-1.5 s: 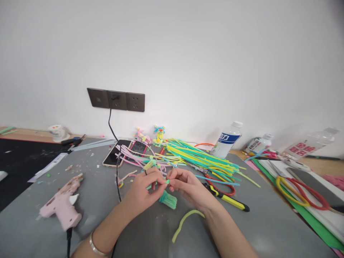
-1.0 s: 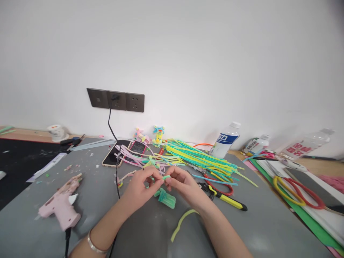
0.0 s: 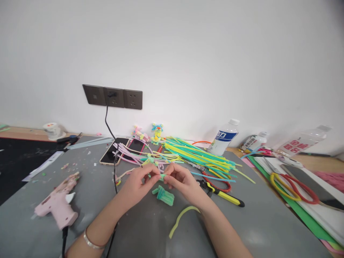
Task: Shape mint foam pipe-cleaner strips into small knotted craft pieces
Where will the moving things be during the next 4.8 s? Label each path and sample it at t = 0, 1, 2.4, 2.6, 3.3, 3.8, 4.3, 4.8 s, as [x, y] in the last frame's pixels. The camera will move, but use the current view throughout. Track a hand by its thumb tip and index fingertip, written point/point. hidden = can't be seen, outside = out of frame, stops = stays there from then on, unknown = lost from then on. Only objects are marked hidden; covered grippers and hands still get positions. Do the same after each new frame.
mint pipe-cleaner strip: hidden hidden [180, 163] [180, 168] [182, 170] [186, 178] [185, 175] [189, 171]
left hand: [160, 175]/[160, 180] [159, 175]/[158, 177] [158, 174]/[158, 171] [158, 174]/[157, 170] [157, 172]/[158, 173] [159, 174]/[159, 173] [161, 177]/[161, 172] [158, 173]/[158, 169]
right hand: [164, 176]/[167, 180] [168, 171]/[165, 174] [173, 164]/[169, 166] [168, 168]/[167, 170] [165, 170]/[167, 173] [162, 175]/[163, 175] [164, 174]/[167, 176] [170, 167]/[172, 172]

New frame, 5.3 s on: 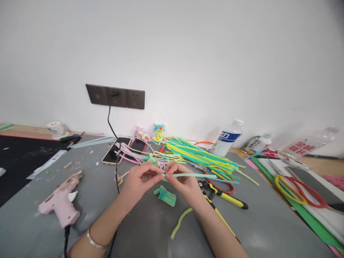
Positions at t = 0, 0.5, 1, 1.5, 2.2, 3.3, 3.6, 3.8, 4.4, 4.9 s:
small folded mint pipe-cleaner piece: [163, 176] [164, 177] [163, 178] [162, 178] [161, 178] [160, 179] [163, 175] [164, 175] [161, 177] [159, 185]
mint pipe-cleaner strip: [188, 175] [191, 181] [191, 189] [191, 193] [190, 192] [187, 169] [190, 176] [186, 184] [184, 184] [191, 173]
left hand: [163, 176]/[163, 176] [162, 174]/[161, 173] [161, 172]/[160, 173] [161, 172]/[160, 169] [161, 170]/[156, 170] [163, 173]/[161, 173] [162, 172]/[159, 173] [163, 174]/[160, 174] [161, 176]/[162, 179] [162, 179]/[162, 177]
right hand: [165, 174]/[168, 179] [168, 176]/[168, 178] [166, 182]/[168, 183] [166, 183]/[169, 185] [165, 185]/[165, 185] [175, 170]/[176, 174] [170, 168]/[164, 172] [164, 177]/[163, 176] [164, 173]/[164, 175] [177, 163]/[174, 169]

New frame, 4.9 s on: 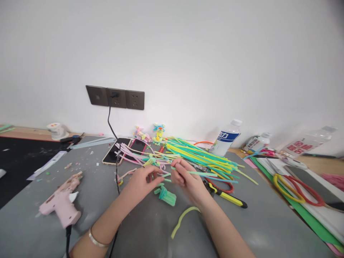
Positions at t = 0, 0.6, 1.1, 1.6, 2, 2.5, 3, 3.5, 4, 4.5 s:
mint pipe-cleaner strip: [191, 173] [186, 179] [185, 183] [183, 180] [183, 175] [183, 171] [183, 173] [182, 171] [177, 168] [172, 168]
left hand: [162, 179]/[162, 176] [164, 178]/[165, 176] [165, 183]/[164, 184] [164, 180]/[163, 178] [163, 180]/[165, 178] [163, 177]/[164, 178] [161, 176]/[165, 178] [160, 174]/[164, 177] [165, 178]/[165, 178] [167, 183]/[167, 184]
right hand: [177, 162]/[174, 168] [166, 173]/[170, 175] [166, 186]/[163, 175] [166, 183]/[168, 177] [166, 178]/[169, 177] [166, 174]/[169, 177] [167, 174]/[170, 178] [168, 171]/[169, 172] [165, 173]/[166, 173] [168, 172]/[169, 176]

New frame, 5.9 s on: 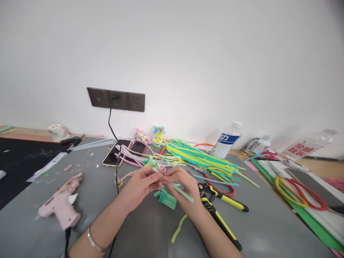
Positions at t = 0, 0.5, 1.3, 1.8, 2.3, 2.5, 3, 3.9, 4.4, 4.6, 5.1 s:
mint pipe-cleaner strip: [175, 187] [177, 183] [173, 196] [165, 172] [175, 181] [176, 180] [173, 195] [172, 177] [170, 178] [170, 184] [173, 178]
left hand: [164, 174]/[164, 174] [165, 176]/[165, 182] [170, 210]/[170, 216] [164, 177]/[161, 186] [165, 175]/[162, 182] [166, 180]/[162, 189] [170, 208]/[169, 214] [171, 189]/[169, 197] [169, 184]/[169, 195] [172, 192]/[169, 203] [167, 177]/[161, 187]
right hand: [165, 181]/[165, 186] [167, 180]/[169, 184] [167, 208]/[160, 195] [167, 179]/[169, 179] [166, 181]/[167, 184] [167, 181]/[168, 183] [166, 210]/[161, 198] [165, 186]/[167, 183] [165, 182]/[167, 178] [167, 187]/[166, 183] [169, 179]/[168, 182]

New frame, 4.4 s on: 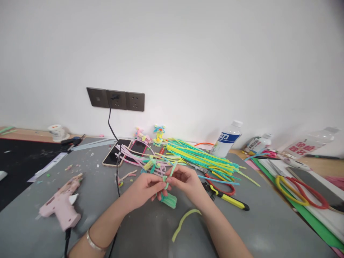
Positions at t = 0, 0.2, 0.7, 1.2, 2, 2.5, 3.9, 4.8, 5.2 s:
mint pipe-cleaner strip: [170, 177] [170, 184] [173, 177] [175, 181] [172, 184] [171, 172] [174, 175] [170, 181] [168, 181]
left hand: [170, 183]/[169, 195] [172, 191]/[170, 202] [167, 177]/[162, 186] [164, 173]/[160, 183] [173, 192]/[164, 199] [169, 183]/[168, 185] [169, 180]/[164, 189] [165, 175]/[161, 183] [166, 173]/[161, 183]
right hand: [165, 181]/[167, 177] [167, 187]/[166, 182] [169, 178]/[169, 181] [166, 184]/[167, 185] [170, 193]/[165, 188] [167, 177]/[170, 181] [168, 178]/[171, 178] [168, 181]/[167, 185] [165, 183]/[165, 184]

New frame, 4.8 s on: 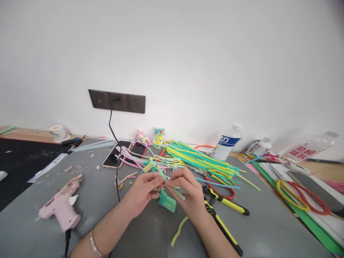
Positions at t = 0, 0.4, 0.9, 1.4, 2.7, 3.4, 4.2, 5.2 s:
mint pipe-cleaner strip: [169, 184] [167, 184] [170, 190] [170, 190] [169, 181] [164, 179] [165, 200] [162, 178]
left hand: [165, 178]/[161, 186] [166, 176]/[161, 186] [170, 192]/[164, 202] [172, 197]/[168, 202] [166, 184]/[167, 193] [166, 179]/[165, 184] [168, 205]/[165, 211] [167, 178]/[160, 186]
right hand: [168, 183]/[166, 188] [165, 185]/[165, 187] [166, 196]/[166, 184] [169, 189]/[169, 189] [168, 181]/[168, 183] [166, 184]/[167, 189] [164, 209]/[161, 196] [163, 184]/[167, 187]

